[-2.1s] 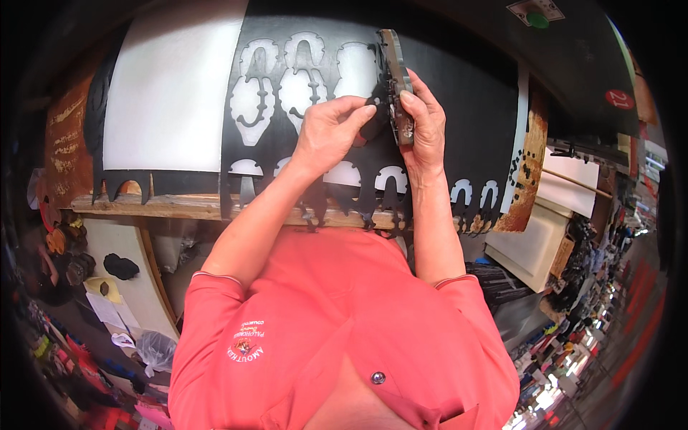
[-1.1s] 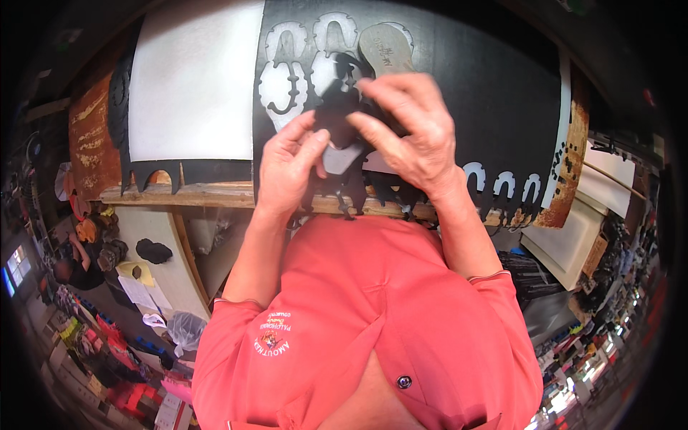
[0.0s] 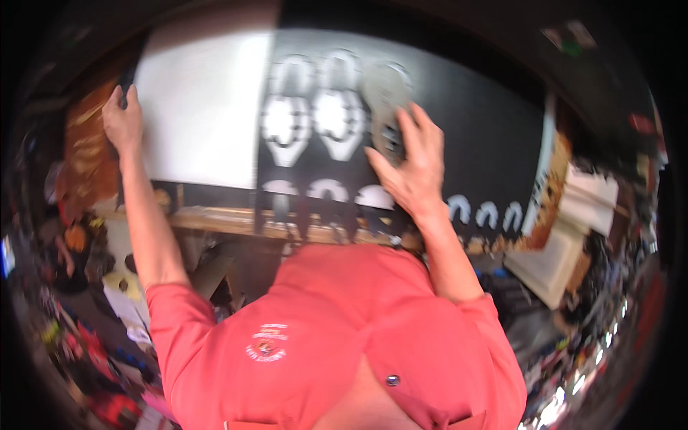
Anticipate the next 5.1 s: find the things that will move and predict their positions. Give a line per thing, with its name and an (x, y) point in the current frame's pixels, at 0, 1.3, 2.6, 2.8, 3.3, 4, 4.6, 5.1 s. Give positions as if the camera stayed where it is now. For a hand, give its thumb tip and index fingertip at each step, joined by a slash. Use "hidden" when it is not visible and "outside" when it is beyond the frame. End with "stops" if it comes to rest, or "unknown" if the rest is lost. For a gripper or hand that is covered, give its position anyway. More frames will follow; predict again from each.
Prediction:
sole-shaped metal cutting die: (386, 110) (432, 108) (446, 133) (449, 138) (451, 107) (485, 129) (479, 129) (441, 125)
black cut-out shoe piece: hidden hidden hidden hidden hidden (472, 123) (312, 108) (359, 139)
large black sheet with cut-outs: (392, 134) (417, 161) (421, 174) (420, 161) (403, 137) stops
rusty sliding press table with white cutting board: (339, 129) (360, 144) (362, 165) (359, 142) (345, 132) stops
left hand: (131, 84)/(120, 83) (362, 219)/(352, 226) (373, 195)/(362, 195) (373, 205)/(361, 205) (423, 149)/(424, 129) (470, 148)/(463, 137) (313, 126)/(315, 138) (352, 163)/(344, 136)
right hand: (377, 153)/(401, 114) (409, 134)/(439, 108) (454, 204)/(454, 205) (458, 212)/(459, 209) (429, 131)/(451, 99) (487, 139)/(487, 108) (483, 143)/(484, 112) (398, 164)/(412, 136)

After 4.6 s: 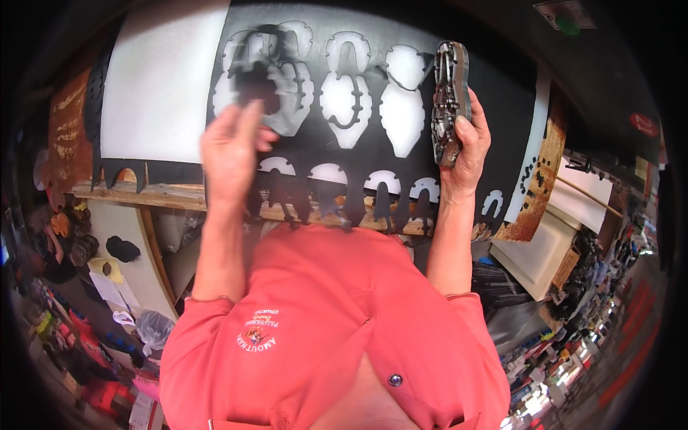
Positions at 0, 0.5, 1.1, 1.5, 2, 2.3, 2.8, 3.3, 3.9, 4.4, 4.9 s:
sole-shaped metal cutting die: (450, 102) (399, 94) (399, 94) (399, 94) (399, 94) (391, 87) (467, 110) (438, 103) (439, 102) hidden hidden
black cut-out shoe piece: (263, 81) (311, 111) (312, 129) (125, 65) (99, 76) hidden hidden hidden hidden hidden hidden
large black sheet with cut-outs: (376, 118) (376, 118) (376, 118) (376, 118) (376, 118) (376, 118) (376, 118) (376, 118) (369, 119) (390, 143) (402, 144)
rusty sliding press table with white cutting board: (317, 116) (317, 116) (317, 116) (317, 116) (317, 116) (317, 116) (317, 116) (317, 116) (319, 110) (336, 147) (349, 156)
left hand: (262, 100)/(267, 111) (301, 137)/(297, 108) (291, 138)/(299, 139) (113, 73)/(114, 71) (102, 73)/(92, 75) (345, 116)/(350, 84) (330, 102)/(324, 69) (328, 103)/(324, 72) (354, 189)/(349, 194) (372, 158)/(352, 171) (400, 150)/(367, 160)
right hand: (455, 118)/(459, 86) (349, 136)/(363, 105) (313, 133)/(307, 126) (429, 123)/(424, 121) (489, 142)/(511, 133) (365, 121)/(399, 86) (428, 127)/(460, 107) (399, 125)/(426, 103) (394, 113)/(430, 90) (543, 138)/(541, 146) (472, 174)/(473, 185)

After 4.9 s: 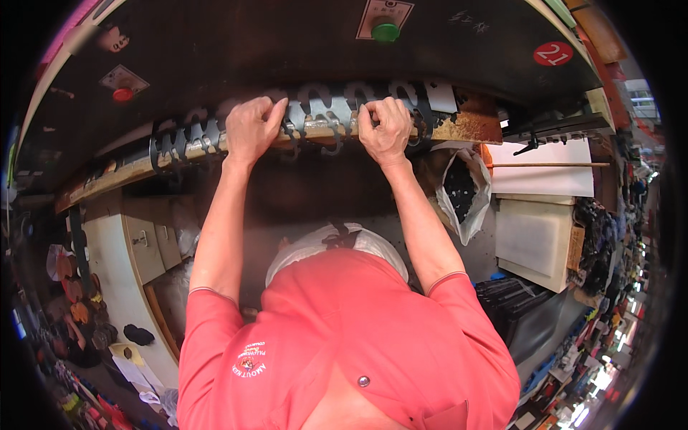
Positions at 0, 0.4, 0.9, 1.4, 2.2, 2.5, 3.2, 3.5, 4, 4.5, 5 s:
sole-shaped metal cutting die: hidden hidden (314, 51) (344, 42) (352, 42) (386, 31) (427, 60) (420, 58) (420, 58) (433, 74) (429, 76)
black cut-out shoe piece: hidden hidden hidden (343, 60) (251, 78) (245, 88) (256, 91) (279, 81) (265, 86) (121, 105) (101, 117)
large black sheet with cut-outs: (296, 107) (293, 103) (284, 103) (282, 112) stops
rusty sliding press table with white cutting board: (253, 124) (251, 117) (244, 113) (243, 119) stops
left hand: (284, 102)/(264, 120) (290, 112)/(267, 127) (296, 138)/(274, 152) (333, 89)/(311, 95) (251, 101)/(257, 108) (233, 108)/(235, 105) (240, 105)/(243, 96) (272, 105)/(280, 91) (246, 107)/(250, 99) (116, 115)/(111, 116) (108, 115)/(99, 119)
right hand: (364, 106)/(368, 113) (369, 111)/(372, 115) (304, 82)/(327, 49) (354, 57)/(351, 50) (365, 56)/(355, 52) (409, 47)/(393, 40) (416, 72)/(435, 61) (284, 91)/(288, 73) (383, 61)/(377, 71) (423, 86)/(447, 76) (419, 96)/(441, 78)

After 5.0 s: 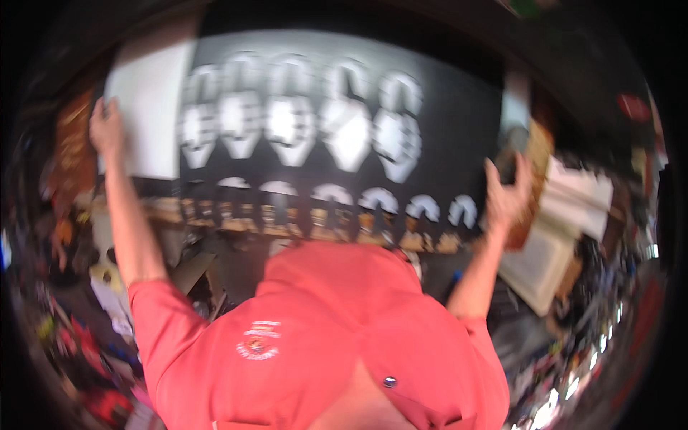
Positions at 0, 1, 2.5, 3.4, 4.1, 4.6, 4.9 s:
sole-shaped metal cutting die: (511, 154) (445, 125) hidden (460, 139) (485, 134) (494, 140) (491, 139)
black cut-out shoe piece: hidden hidden hidden hidden (477, 133) (442, 130) (358, 131)
large black sheet with cut-outs: (339, 129) (339, 129) (362, 138) (341, 126) stops
rusty sliding press table with white cutting board: (290, 127) (290, 127) (319, 155) (294, 127) stops
left hand: (112, 98)/(102, 98) (173, 88)/(165, 76) (358, 163)/(340, 172) (341, 187)/(325, 202) (485, 188)/(468, 158) (429, 140)/(422, 137) (347, 154)/(348, 147)
right hand: (490, 164)/(519, 154) (421, 146)/(441, 123) (466, 194)/(468, 200) (467, 166)/(489, 143) (486, 148)/(484, 122) (500, 146)/(494, 121) (497, 146)/(493, 120)

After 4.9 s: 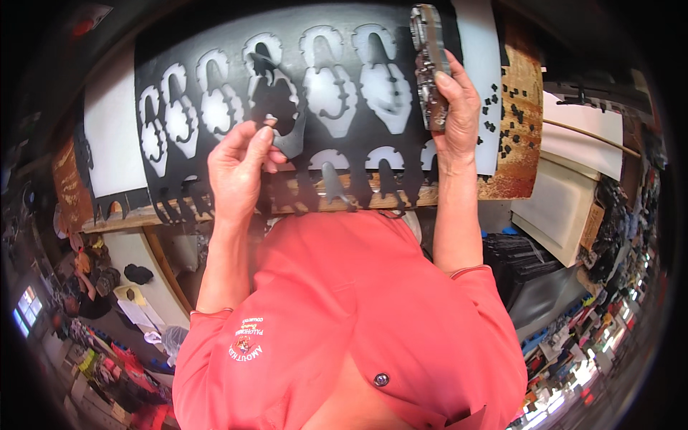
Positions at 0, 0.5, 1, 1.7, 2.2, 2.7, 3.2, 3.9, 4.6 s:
sole-shaped metal cutting die: (430, 68) (407, 88) (407, 88) (407, 88) (407, 88) (400, 80) (432, 63) (427, 59) hidden
black cut-out shoe piece: (273, 102) (292, 121) (264, 142) (93, 132) hidden hidden hidden hidden hidden
large black sheet with cut-outs: (288, 107) (288, 107) (288, 107) (288, 107) (288, 107) (288, 107) (288, 107) (288, 107) (295, 137)
rusty sliding press table with white cutting board: (242, 116) (242, 116) (242, 116) (242, 116) (242, 116) (242, 116) (242, 116) (242, 116) (256, 144)
left hand: (265, 126)/(270, 120) (284, 149)/(288, 127) (253, 141)/(266, 154) (87, 137)/(85, 140) (241, 77)/(236, 50) (266, 81)/(263, 51) unknown
right hand: (439, 74)/(434, 48) (339, 134)/(346, 103) (273, 141)/(262, 130) (324, 96)/(329, 96) (350, 99)/(349, 104) (380, 122)/(410, 82) (412, 92)/(438, 65) (413, 90)/(446, 67) (424, 143)/(425, 150)

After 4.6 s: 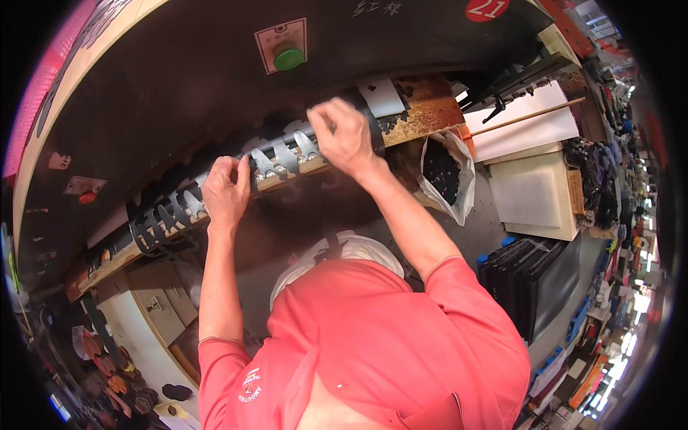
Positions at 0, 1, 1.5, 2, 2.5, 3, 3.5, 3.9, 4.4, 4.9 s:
sole-shaped metal cutting die: hidden (319, 72) (312, 66) (338, 57) (327, 54) (328, 51) (389, 40) (355, 61) (341, 54) (356, 62)
black cut-out shoe piece: hidden hidden hidden (330, 61) (299, 78) (203, 106) (225, 98) (242, 102) (257, 109) (260, 105)
large black sheet with cut-outs: (242, 177) (226, 153) (230, 153) (236, 140) stops
rusty sliding press table with white cutting board: (215, 193) (197, 170) (200, 168) (206, 157) stops
left hand: (241, 161)/(235, 170) (250, 168)/(236, 179) (253, 179)/(239, 189) (346, 73)/(335, 68) (286, 83)/(291, 92) (192, 111)/(197, 110) (215, 110)/(220, 104) (232, 117)/(237, 109) (247, 123)/(256, 118) (242, 117)/(249, 111)
right hand: (305, 112)/(309, 116) (319, 111)/(321, 105) (314, 93)/(323, 66) (345, 64)/(341, 57) (324, 74)/(336, 62) (328, 73)/(339, 60) (414, 45)/(382, 33) (345, 82)/(360, 62) (259, 113)/(264, 104) (354, 79)/(379, 65)

